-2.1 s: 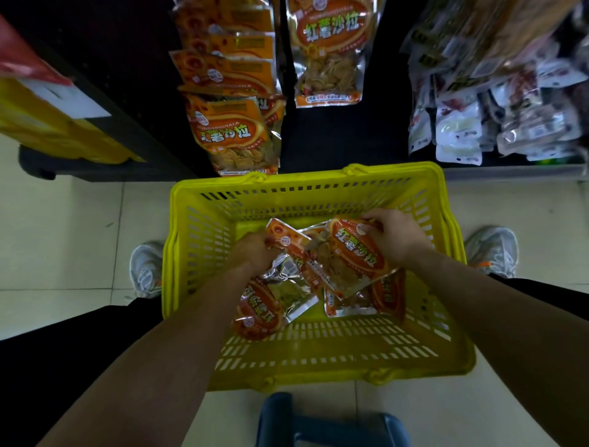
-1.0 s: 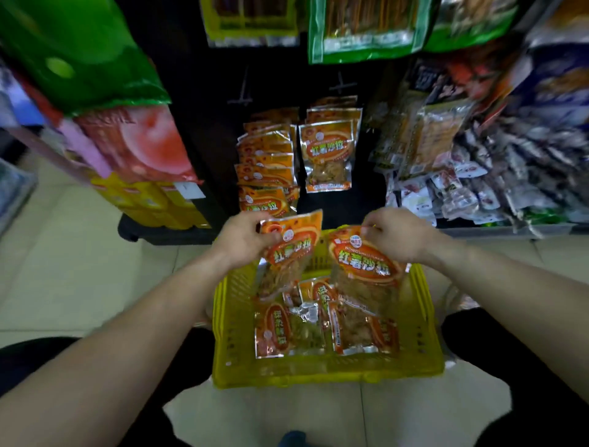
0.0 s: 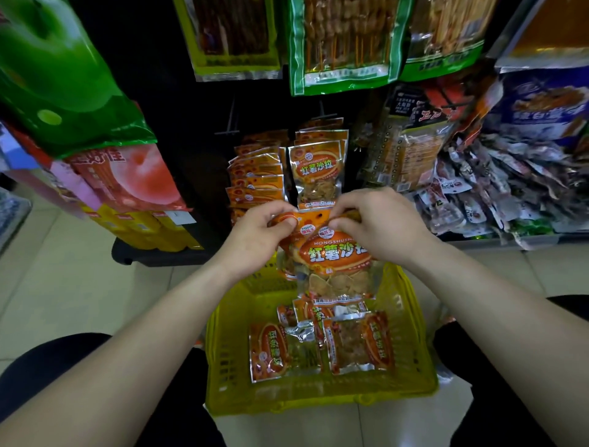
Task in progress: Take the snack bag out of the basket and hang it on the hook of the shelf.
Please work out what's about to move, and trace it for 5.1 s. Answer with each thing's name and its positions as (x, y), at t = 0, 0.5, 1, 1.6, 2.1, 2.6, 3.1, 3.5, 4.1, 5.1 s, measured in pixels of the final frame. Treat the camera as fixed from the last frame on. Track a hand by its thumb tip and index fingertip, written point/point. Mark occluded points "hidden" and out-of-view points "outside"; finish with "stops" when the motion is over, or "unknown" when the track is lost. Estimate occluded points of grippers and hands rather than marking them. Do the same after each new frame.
orange snack bag: (333, 258) (331, 249) (321, 247) (321, 248) (321, 180) (320, 185) (318, 185) (317, 186) (315, 185) (315, 190)
orange snack bag: (296, 244) (306, 245) (317, 244) (317, 245) (318, 174) (317, 174) (314, 166) (314, 164) (313, 158) (321, 167)
left hand: (294, 215)/(303, 219) (304, 210)/(305, 205) (293, 205)/(302, 204) (298, 207)/(305, 205) (319, 214)/(315, 205) (329, 212)/(323, 189) (328, 217)/(322, 193) (327, 221)/(319, 196) (324, 222)/(317, 200) (288, 319)/(277, 290)
right hand: (328, 219)/(329, 218) (321, 214)/(338, 198) (332, 218)/(336, 207) (325, 220)/(333, 221) (326, 167)/(326, 162) (322, 161)/(319, 158) (321, 168)/(321, 148) (324, 176)/(324, 150) (324, 175)/(324, 148) (347, 298)/(348, 268)

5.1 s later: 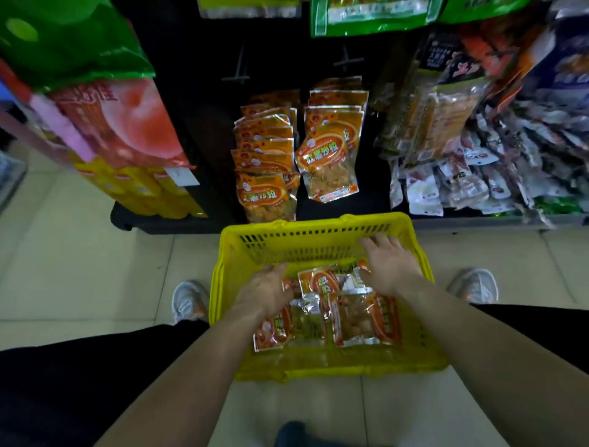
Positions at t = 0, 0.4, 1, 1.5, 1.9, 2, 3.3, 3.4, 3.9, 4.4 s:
orange snack bag: (365, 319) (365, 319) (364, 325) (361, 302) (363, 250) (377, 245) (313, 197) (314, 198) (315, 194) (320, 201)
orange snack bag: (289, 323) (289, 323) (289, 329) (287, 299) (318, 251) (332, 248) (317, 189) (317, 189) (318, 190) (322, 195)
left hand: (295, 289)/(285, 259) (300, 297)/(295, 279) (265, 313)/(268, 302) (285, 285)/(286, 279) (310, 233)/(308, 238) (328, 226)/(320, 222) (299, 148)/(286, 160) (300, 148)/(286, 161) (303, 140)/(287, 163) (309, 152)/(293, 171)
right hand: (359, 269)/(361, 238) (355, 300)/(359, 278) (374, 289)/(375, 284) (366, 287)/(356, 280) (362, 228)/(355, 219) (361, 212)/(361, 206) (343, 176)/(343, 152) (345, 179)/(344, 152) (350, 163)/(347, 148) (339, 187)/(342, 178)

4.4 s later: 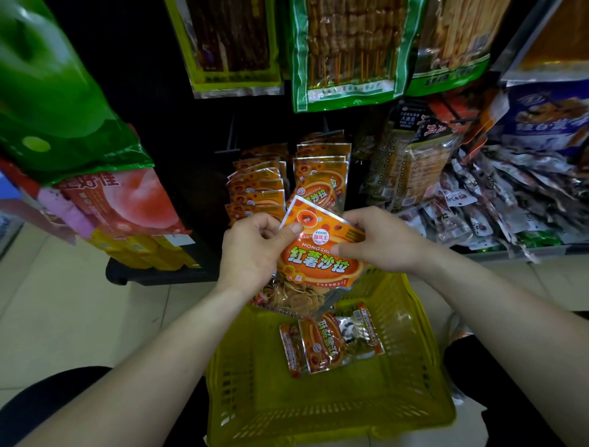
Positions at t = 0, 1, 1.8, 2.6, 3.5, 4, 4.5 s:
orange snack bag: (311, 260) (321, 218) (311, 216) (315, 221) stops
orange snack bag: (313, 256) (319, 213) (306, 190) (313, 189) stops
orange snack bag with clear window: (339, 339) (339, 339) (339, 339) (339, 339) (337, 347) (348, 341) (357, 336)
orange snack bag: (292, 348) (292, 348) (292, 348) (292, 348) (297, 357) (303, 354) (309, 353)
left hand: (298, 224)/(285, 239) (329, 243)/(329, 242) (325, 242)/(322, 233) (290, 306)/(284, 289) (292, 338)/(286, 331) (288, 352)/(274, 346) (305, 329)/(308, 310)
right hand: (328, 251)/(329, 243) (327, 203)/(321, 193) (323, 203)/(316, 181) (348, 274)/(343, 245) (336, 349)/(336, 310) (346, 336)/(361, 330) (357, 331)/(370, 325)

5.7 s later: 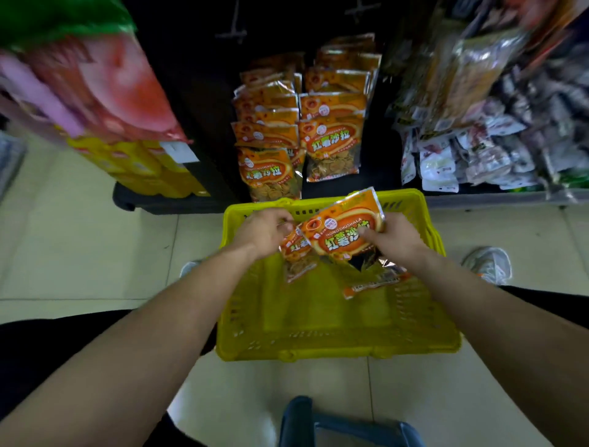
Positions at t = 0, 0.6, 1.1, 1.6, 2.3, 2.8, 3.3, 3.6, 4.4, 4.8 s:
orange snack bag with clear window: (354, 241) (368, 189) (353, 142) (337, 134) (351, 135) (338, 158) (343, 180) (373, 113) (330, 158) (334, 162)
orange snack bag: (299, 251) (300, 164) (311, 124) (324, 134) (346, 135) (335, 158) (340, 182) (369, 113) (329, 157) (332, 161)
left hand: (291, 224)/(293, 223) (279, 104)/(287, 124) (297, 71)/(310, 89) (310, 80)/(303, 75) (323, 79)/(329, 90) (321, 97)/(326, 104) (328, 131)/(325, 129) (292, 145)/(288, 136) (333, 180)/(331, 168) (322, 182)/(319, 168)
right hand: (357, 229)/(359, 228) (373, 161)/(376, 153) (361, 113)/(373, 94) (350, 117)/(385, 76) (376, 71)/(387, 88) (364, 105)/(375, 114) (338, 143)/(336, 131) (374, 77)/(383, 74) (329, 135)/(328, 130) (331, 139)/(331, 130)

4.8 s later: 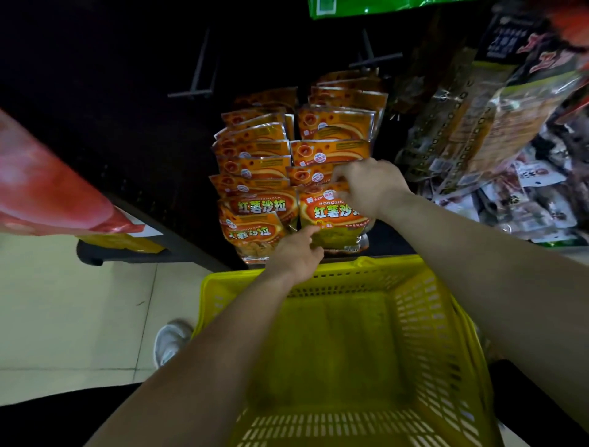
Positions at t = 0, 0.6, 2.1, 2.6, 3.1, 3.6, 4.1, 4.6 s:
orange snack bag with clear window: (335, 218) (381, 212) (407, 135) (334, 192) (337, 216) (325, 237) (324, 242) (322, 245)
orange snack bag: (333, 218) (385, 233) (245, 205) (291, 215) (312, 223) (321, 261) (323, 266) (320, 270)
left hand: (321, 242)/(317, 221) (319, 248)/(285, 179) (186, 159)/(206, 162) (287, 181)/(311, 176) (300, 177)/(317, 171) (284, 180)/(299, 178) (279, 184)/(289, 173) (280, 185)/(294, 182)
right hand: (331, 191)/(330, 180) (395, 192)/(401, 183) (450, 150)/(463, 130) (336, 214)/(332, 193) (325, 226)/(296, 182) (379, 167)/(389, 152) (382, 162)/(395, 168) (385, 156)/(406, 182)

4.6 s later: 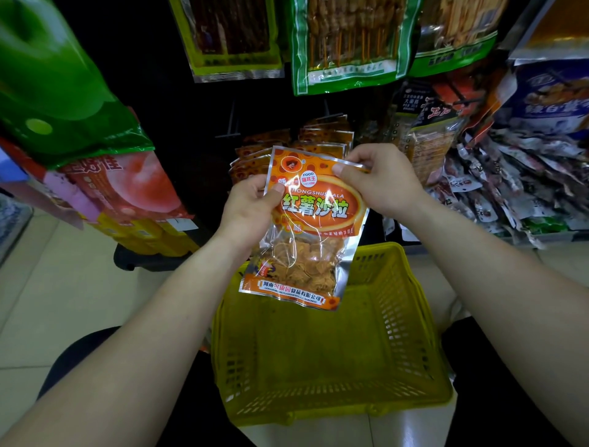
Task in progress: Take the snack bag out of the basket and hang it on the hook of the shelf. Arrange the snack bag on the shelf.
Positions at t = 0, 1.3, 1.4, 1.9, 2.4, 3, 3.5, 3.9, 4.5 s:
orange snack bag with clear window: (307, 227) (329, 212) (326, 215) (324, 219) (325, 218) (327, 204) (332, 180) stops
orange snack bag: (304, 229) (329, 217) (325, 221) (325, 226) (325, 225) (325, 220) (327, 219) (327, 218) (321, 217)
left hand: (279, 181)/(287, 181) (306, 232)/(310, 226) (316, 234)/(319, 227) (320, 234)/(325, 229) (324, 237)/(325, 226) (275, 243)/(275, 237) (278, 241)/(271, 218) (278, 242)/(270, 218) (257, 227)/(250, 202)
right hand: (333, 163)/(344, 176) (327, 193)/(325, 187) (323, 199)/(321, 193) (328, 202)/(324, 190) (329, 202)/(327, 191) (315, 219)/(316, 190) (316, 237)/(313, 214) (316, 238)/(314, 215) (295, 215)/(294, 189)

